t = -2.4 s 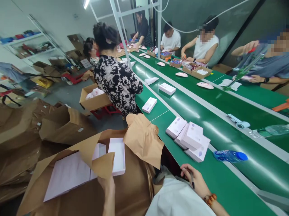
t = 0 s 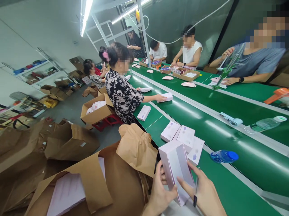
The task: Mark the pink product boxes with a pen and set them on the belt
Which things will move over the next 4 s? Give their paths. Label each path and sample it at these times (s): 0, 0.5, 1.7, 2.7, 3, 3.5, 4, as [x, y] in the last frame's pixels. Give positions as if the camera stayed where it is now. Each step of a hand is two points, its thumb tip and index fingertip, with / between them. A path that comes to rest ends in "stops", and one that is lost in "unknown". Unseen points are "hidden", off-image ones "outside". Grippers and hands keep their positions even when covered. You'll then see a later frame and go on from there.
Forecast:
pink product box: [177, 171] [181, 168] [213, 185] [184, 185] [183, 185] [186, 185] hidden
black pen: [196, 189] [195, 183] hidden [229, 210] [229, 214] [233, 207] outside
left hand: [179, 188]/[162, 161] [185, 189]/[170, 160] [148, 154]/[155, 151] [159, 156]/[171, 153] [159, 157]/[174, 155] [162, 156]/[178, 154] unknown

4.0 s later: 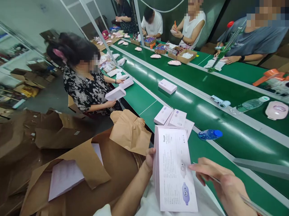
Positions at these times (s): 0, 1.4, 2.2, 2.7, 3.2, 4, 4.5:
pink product box: hidden [175, 170] [173, 145] [167, 126] [164, 113] stops
black pen: [230, 192] [238, 198] hidden hidden [169, 129] hidden hidden
right hand: [221, 171]/[191, 169] [191, 168]/[204, 189] unknown

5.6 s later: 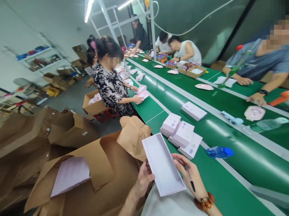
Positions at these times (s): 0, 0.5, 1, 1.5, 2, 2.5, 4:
pink product box: [163, 164] [178, 171] [181, 173] [186, 178] [188, 174] [192, 182] [201, 202]
black pen: [190, 178] [205, 192] [200, 195] [201, 202] [199, 189] [200, 196] outside
left hand: [155, 176]/[154, 159] [170, 185]/[166, 165] [180, 191]/[170, 171] [183, 200]/[175, 176] [186, 177]/[176, 170] [194, 198]/[187, 170] [182, 161]/[192, 160]
right hand: [173, 159]/[169, 156] [197, 173]/[190, 163] [200, 179]/[194, 174] [192, 189]/[200, 181] [190, 183]/[200, 170] [195, 190]/[196, 176] outside/[209, 201]

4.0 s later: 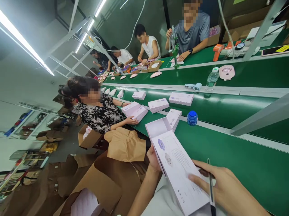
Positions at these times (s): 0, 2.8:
pink product box: [176, 167] [189, 164]
black pen: [211, 187] [252, 169]
left hand: [152, 143]/[167, 137] [175, 164]/[180, 149]
right hand: [188, 176]/[183, 162] [230, 153]/[225, 165]

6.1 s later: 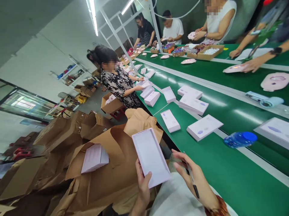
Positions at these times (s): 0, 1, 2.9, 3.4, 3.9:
pink product box: [151, 157] outside [239, 198] outside outside
black pen: [192, 180] outside [221, 202] outside outside
left hand: [152, 173]/[144, 158] [188, 190]/[183, 157] [201, 190]/[202, 157] [176, 144]/[186, 147] [174, 146]/[192, 155]
right hand: [174, 161]/[172, 156] [237, 184]/[220, 168] [204, 187]/[212, 175] [234, 197]/[208, 177] [207, 199]/[200, 173]

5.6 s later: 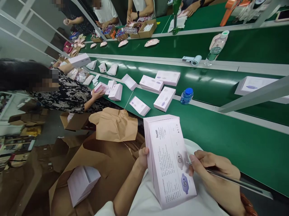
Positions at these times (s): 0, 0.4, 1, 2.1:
pink product box: hidden [170, 161] [171, 161] [165, 150]
black pen: [230, 180] [228, 180] [228, 182] [220, 173]
right hand: [189, 156]/[201, 177] [189, 157]/[200, 177] [189, 158]/[200, 176] [185, 146]/[179, 141]

